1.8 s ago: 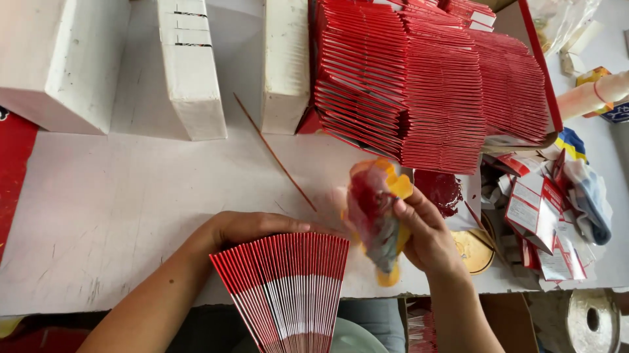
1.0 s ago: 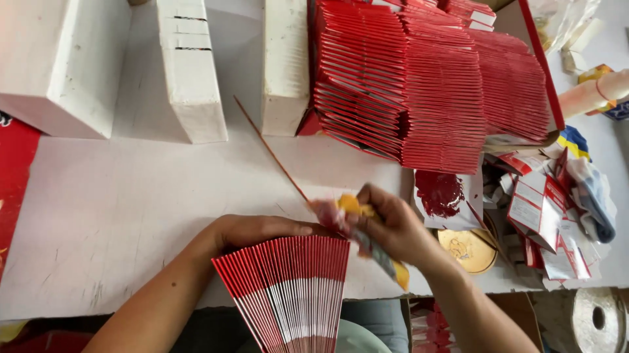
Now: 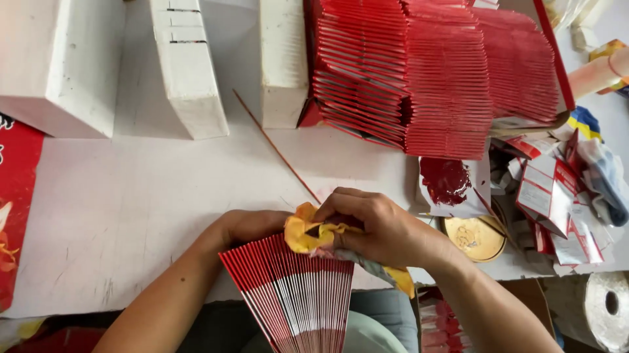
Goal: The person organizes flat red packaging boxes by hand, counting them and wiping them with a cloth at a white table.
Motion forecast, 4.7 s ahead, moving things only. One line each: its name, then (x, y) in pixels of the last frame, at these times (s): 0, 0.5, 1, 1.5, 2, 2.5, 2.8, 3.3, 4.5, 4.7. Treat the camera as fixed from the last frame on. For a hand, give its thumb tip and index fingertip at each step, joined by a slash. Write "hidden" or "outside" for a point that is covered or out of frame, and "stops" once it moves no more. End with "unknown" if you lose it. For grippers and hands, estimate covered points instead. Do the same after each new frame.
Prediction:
stack of flat red boxes: (294, 291) (291, 289) (298, 294) (297, 294) (303, 295) (307, 301) (312, 312) (317, 297) (310, 296) (307, 297)
red-stained yellow cloth: (334, 245) (327, 235) (312, 232) (306, 238) (280, 247) (262, 259) (254, 274) (275, 232) (354, 261) (355, 226)
left hand: (300, 224)/(315, 234) (305, 227)/(322, 238) (304, 236)/(319, 238) (302, 237)/(314, 243) (296, 238)/(309, 231) (268, 252)/(256, 238) (274, 289)/(261, 270) (340, 245)/(333, 240) (313, 241)/(323, 247) (315, 236)/(330, 240)
right hand: (328, 244)/(317, 222) (338, 223)/(328, 215) (328, 243)/(319, 231) (320, 253)/(311, 243) (297, 255)/(284, 245) (276, 265)/(269, 251) (260, 241)/(256, 224) (248, 225)/(245, 211) (322, 245)/(319, 229) (339, 205)/(333, 201)

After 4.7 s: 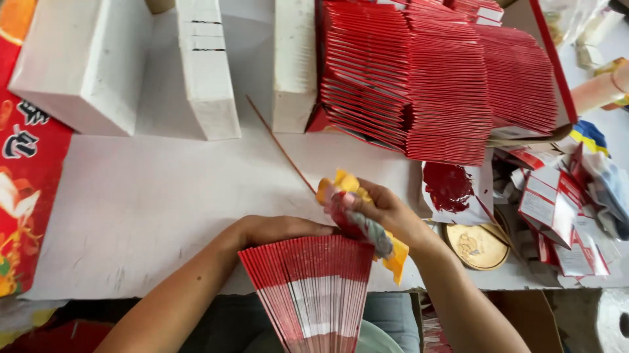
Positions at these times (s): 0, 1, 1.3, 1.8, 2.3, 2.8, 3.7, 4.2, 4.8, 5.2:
stack of flat red boxes: (312, 289) (314, 292) (320, 300) (323, 298) (325, 294) (332, 286) (333, 287) (328, 278) (341, 290) (333, 283)
red-stained yellow cloth: (361, 221) (328, 246) (296, 259) (302, 265) (299, 267) (316, 240) (300, 236) (345, 193) (295, 253) (332, 184)
left hand: (321, 230)/(335, 235) (313, 239)/(326, 230) (281, 240)/(276, 231) (263, 233)/(258, 214) (305, 232)/(316, 217) (320, 229)/(329, 220) (336, 233)/(353, 233) (339, 236)/(356, 225) (329, 248)/(343, 245) (347, 232)/(359, 232)
right hand: (346, 199)/(340, 195) (290, 233)/(289, 213) (285, 270)/(269, 247) (263, 262)/(256, 235) (258, 253)/(264, 238) (282, 215)/(286, 207) (267, 215)/(268, 210) (321, 175)/(294, 172) (282, 248)/(280, 228) (321, 157)/(314, 157)

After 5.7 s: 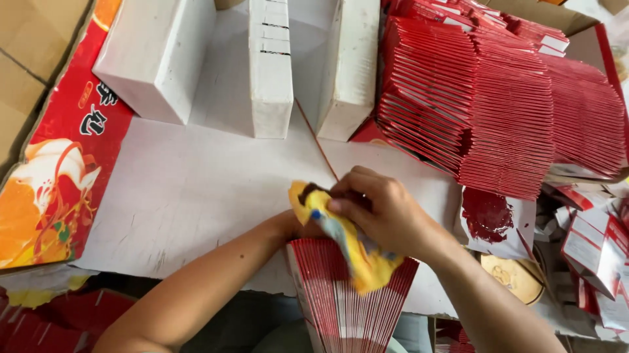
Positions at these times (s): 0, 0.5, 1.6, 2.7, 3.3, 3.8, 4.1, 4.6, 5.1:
stack of flat red boxes: (350, 292) (337, 289) (328, 283) (335, 293) (314, 278) (319, 252) (334, 229) (345, 238) (335, 234)
red-stained yellow cloth: (344, 236) (407, 237) (431, 223) (382, 249) (380, 203) (412, 213) (412, 213) (412, 213) (395, 210)
left hand: (352, 228)/(356, 224) (347, 229)/(362, 233) (354, 224)/(369, 243) (335, 233)/(350, 236) (335, 221)/(351, 229) (326, 199)/(334, 187) (403, 191)/(374, 179) (399, 334)/(398, 184) (319, 266)/(356, 187)
right hand: (332, 205)/(335, 197) (390, 215)/(381, 202) (389, 244)/(389, 206) (367, 234)/(369, 224) (416, 201)/(410, 179) (300, 310)/(361, 192) (319, 286)/(427, 190) (326, 289)/(411, 181) (393, 226)/(422, 181)

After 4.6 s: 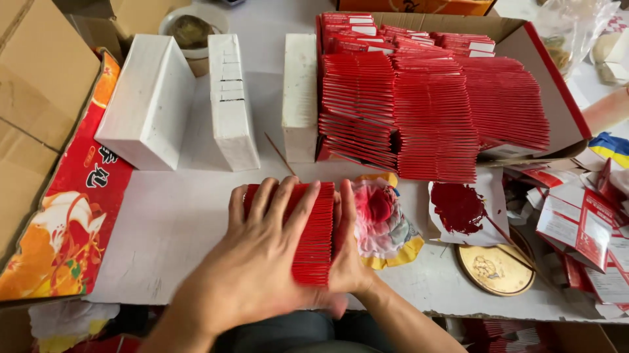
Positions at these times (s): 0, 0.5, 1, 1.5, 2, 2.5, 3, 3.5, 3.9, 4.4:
stack of flat red boxes: (293, 233) (285, 232) (287, 234) (295, 242) (298, 239) (302, 236) (299, 236) (300, 238) (309, 246) (309, 244)
red-stained yellow cloth: (381, 221) (364, 214) (369, 233) (323, 214) (341, 216) (346, 224) (343, 227) (343, 226) (346, 212) (362, 212)
left hand: (341, 305)/(309, 179) (283, 264)/(288, 189) (287, 262)/(289, 187) (297, 266)/(297, 210) (299, 267)/(307, 202) (305, 271)/(305, 203) (302, 265)/(312, 210) (304, 268)/(314, 214) (311, 281)/(318, 222) (306, 275)/(318, 218)
right hand: (294, 285)/(353, 182) (356, 226)/(367, 182) (375, 214)/(373, 215) (319, 222)/(322, 212) (337, 205)/(342, 209) (344, 210)/(345, 215) (335, 222)/(344, 222) (330, 223)/(342, 220) (343, 199)/(348, 202) (379, 187)/(351, 188)

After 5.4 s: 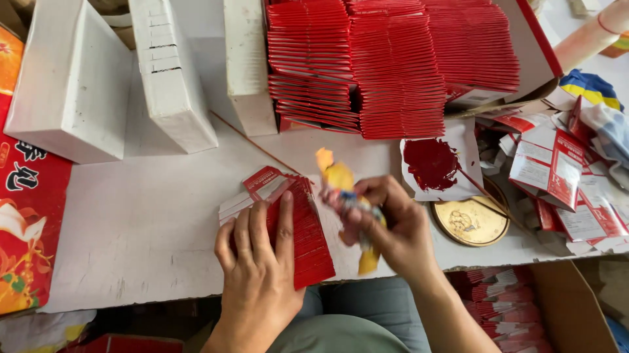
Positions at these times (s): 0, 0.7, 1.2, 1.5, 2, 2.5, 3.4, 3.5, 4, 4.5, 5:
stack of flat red boxes: (287, 230) (287, 213) (275, 197) (285, 201) (283, 196) (277, 189) (292, 205) (293, 207) (310, 217) (313, 224) (315, 231)
red-stained yellow cloth: (348, 206) (318, 210) (301, 205) (350, 197) (347, 192) (320, 220) (354, 179) (331, 202) (356, 173) (352, 176) (371, 171)
left hand: (297, 264)/(283, 199) (302, 237)/(278, 164) (301, 226)/(279, 153) (291, 237)/(266, 152) (294, 232)/(255, 146) (293, 239)/(242, 139) (310, 238)/(266, 153) (310, 236)/(273, 157) (310, 251)/(294, 168) (303, 253)/(301, 177) (302, 261)/(312, 187)
right hand: (355, 207)/(352, 198) (334, 242)/(339, 227) (332, 235)/(332, 220) (362, 201)/(360, 191) (351, 204)/(350, 198) (342, 227)/(346, 218) (365, 195)/(361, 192) (365, 201)/(363, 192) (366, 193)/(364, 182) (368, 199)/(366, 185) (387, 178)/(382, 169)

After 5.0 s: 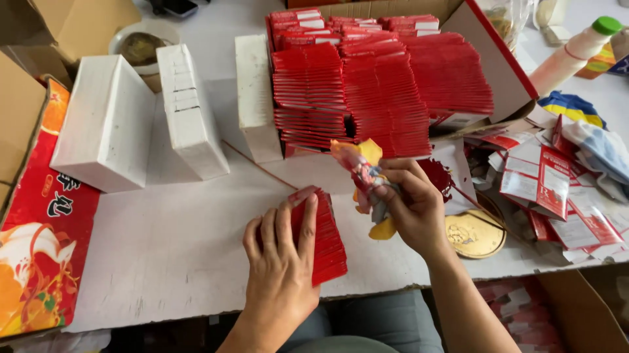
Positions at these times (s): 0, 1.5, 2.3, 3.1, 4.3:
stack of flat red boxes: (314, 237) (308, 241) (293, 240) (299, 233) (317, 287)
red-stained yellow cloth: (366, 184) (348, 187) stops
left hand: (305, 267)/(310, 197) (301, 270)/(307, 200) (281, 254)/(250, 145) (303, 309)/(228, 200) (301, 305)/(266, 241)
right hand: (379, 190)/(375, 182) (370, 183)/(362, 181) (297, 272)/(346, 182) (333, 292)/(326, 213) (332, 328)/(343, 252)

